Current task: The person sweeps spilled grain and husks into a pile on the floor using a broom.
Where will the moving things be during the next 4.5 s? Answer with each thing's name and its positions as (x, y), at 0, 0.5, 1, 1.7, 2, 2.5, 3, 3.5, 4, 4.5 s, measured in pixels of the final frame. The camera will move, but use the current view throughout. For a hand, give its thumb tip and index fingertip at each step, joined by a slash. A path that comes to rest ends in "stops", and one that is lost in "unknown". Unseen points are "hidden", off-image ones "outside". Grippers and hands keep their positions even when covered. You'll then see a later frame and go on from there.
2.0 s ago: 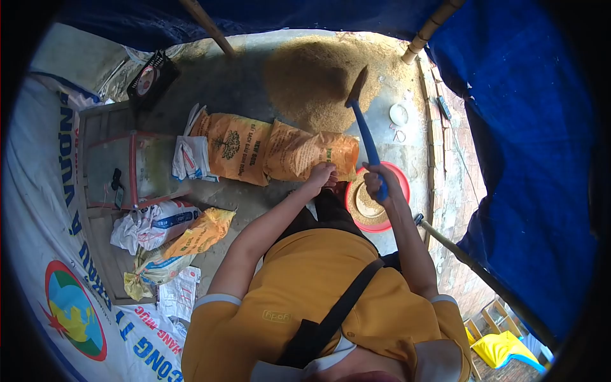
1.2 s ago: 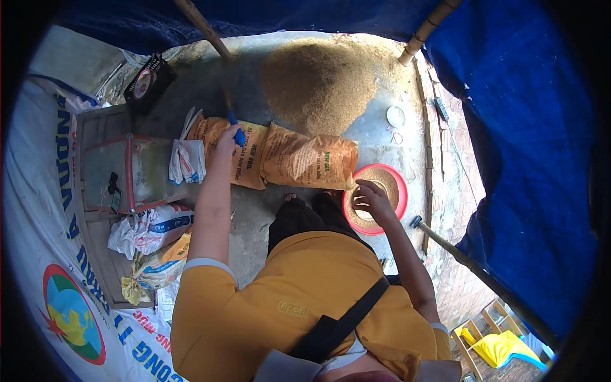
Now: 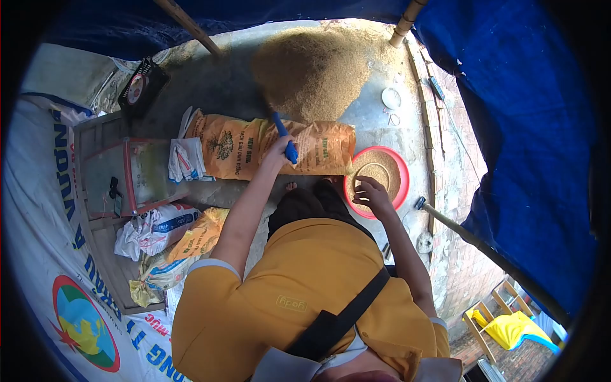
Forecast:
straw broom with blue handle: (278, 121) (273, 123) (325, 126) (318, 154) (315, 131) (380, 156) (368, 128) (388, 129) (378, 80) (387, 95)
empty orange sack: (313, 148) (313, 148) (313, 148) (298, 148) (296, 144) (312, 148) stops
left hand: (294, 139)/(292, 140) (275, 167)/(274, 169) (311, 158)/(308, 160) (293, 160)/(291, 164) (278, 166)/(276, 168) (354, 168)/(350, 169) (349, 131)/(346, 136) (367, 132)/(364, 133) (362, 95)/(359, 96) (374, 92)/(371, 92)
right hand: (365, 183)/(359, 180) (336, 196)/(330, 192) (333, 214)/(329, 210) (352, 238)/(348, 233) (349, 239)/(344, 233) (363, 239)/(358, 233) (385, 211)/(381, 205) (385, 186)/(380, 181) (385, 182)/(381, 178) (398, 173)/(393, 170)

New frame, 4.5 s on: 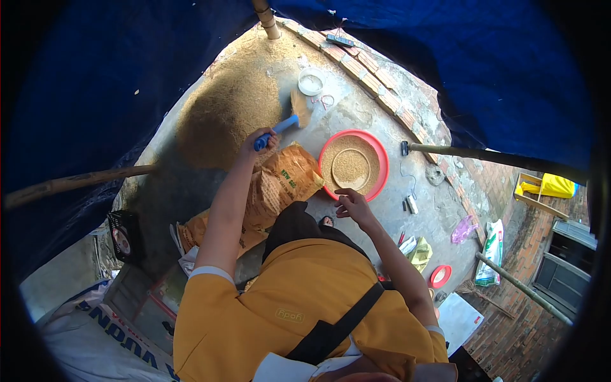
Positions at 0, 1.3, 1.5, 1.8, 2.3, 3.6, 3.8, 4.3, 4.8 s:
straw broom with blue handle: (286, 123) (241, 149) (272, 149) (304, 175) (260, 222) (277, 322) (285, 307) (259, 259) (290, 258)
empty orange sack: (283, 180) (283, 180) (283, 180) (283, 180) (283, 180) (283, 180) (283, 180) (259, 192) (270, 182)
left hand: (274, 132)/(272, 134) (239, 183)/(241, 183) (269, 183)/(267, 185) (300, 182)/(298, 184) (256, 250)/(256, 251) (242, 344)/(245, 338) (265, 317)/(263, 318) (239, 269)/(239, 269) (273, 268)/(273, 267)
right hand: (342, 197)/(338, 194) (343, 215)/(338, 212) (346, 224)/(340, 219) (360, 237)/(354, 232) (363, 262)/(357, 258) (309, 314)/(306, 310) (308, 318)/(305, 313) (320, 321)/(316, 317) (321, 317)/(318, 312)

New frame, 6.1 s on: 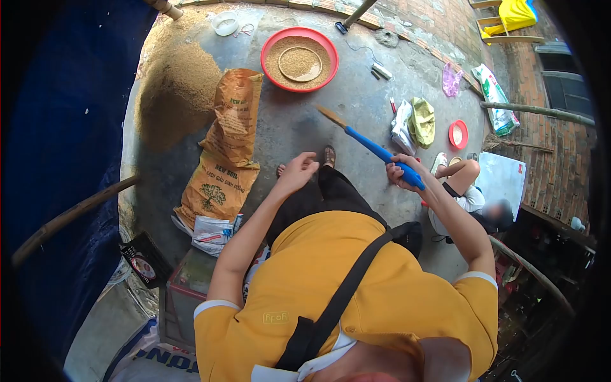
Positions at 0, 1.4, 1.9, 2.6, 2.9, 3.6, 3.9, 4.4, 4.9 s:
straw broom with blue handle: (366, 142) (388, 160) (376, 158) (367, 135) (289, 107) (271, 89) (250, 57) (241, 39) (255, 44)
empty orange sack: (235, 115) (235, 115) (235, 115) (235, 115) (235, 115) (235, 115) (223, 118) (225, 97) (213, 69)
left hand: (317, 165)/(316, 156) (279, 202)/(277, 199) (294, 193)/(292, 192) (275, 180)/(272, 178) (257, 174)/(255, 173) (252, 161)/(250, 159) (247, 152)/(247, 153) (254, 120)/(251, 122) (260, 129)/(256, 130)
right hand: (394, 156)/(390, 164) (373, 166)/(376, 167) (398, 174)/(401, 178) (354, 134)/(357, 135) (302, 114)/(308, 115) (275, 90)/(280, 91) (279, 71)/(284, 72) (266, 43)/(269, 43) (274, 37)/(274, 41)

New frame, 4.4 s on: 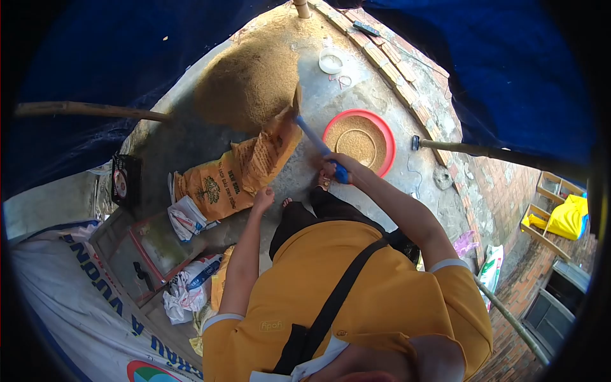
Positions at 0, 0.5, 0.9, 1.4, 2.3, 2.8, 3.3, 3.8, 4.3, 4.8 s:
straw broom with blue handle: (310, 135) (314, 157) (282, 184) (291, 186) (314, 155) (316, 121) (321, 117) (321, 109) (301, 95) (316, 139)
empty orange sack: (269, 151) (266, 150) (242, 159) (230, 172) (241, 167) (268, 146) stops
left hand: (273, 194)/(271, 190) (274, 198)/(271, 195) (277, 197)/(276, 195) (268, 203)/(268, 201) (274, 197)/(273, 195) (279, 192)/(279, 190) (287, 179)/(286, 175) (294, 173)/(292, 170) (306, 170)/(304, 166) (302, 179)/(300, 173)
right hand: (325, 158)/(327, 160) (332, 166)/(329, 169) (314, 204)/(317, 203) (336, 199)/(341, 199) (360, 164)/(366, 166) (357, 144)/(361, 148) (322, 132)/(325, 133) (343, 137)/(346, 138) (352, 118)/(342, 121) (329, 136)/(329, 142)

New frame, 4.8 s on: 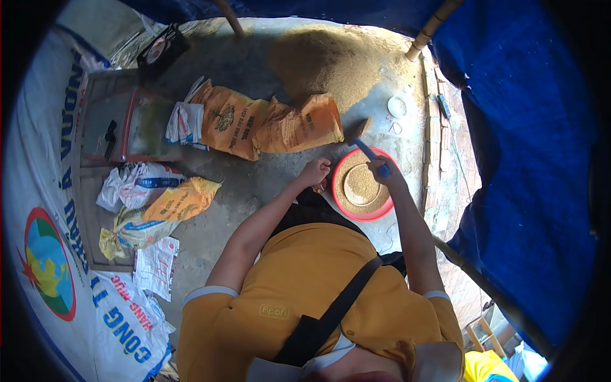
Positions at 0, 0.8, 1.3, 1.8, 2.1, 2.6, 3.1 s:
straw broom with blue handle: (365, 148) (207, 266) (220, 279) (259, 256) (217, 257) (283, 227) (286, 266)
left hand: (326, 169)/(327, 163) (252, 227)/(252, 219) (231, 260)/(236, 260) (248, 257)/(252, 255) (246, 260)/(250, 260) (261, 261)/(264, 259) (280, 256)/(282, 252)
right hand: (377, 155)/(372, 159) (240, 287)/(237, 290) (230, 271)/(233, 277) (279, 281)/(279, 282) (247, 262)/(243, 266) (321, 227)/(311, 232) (313, 264)/(308, 269)

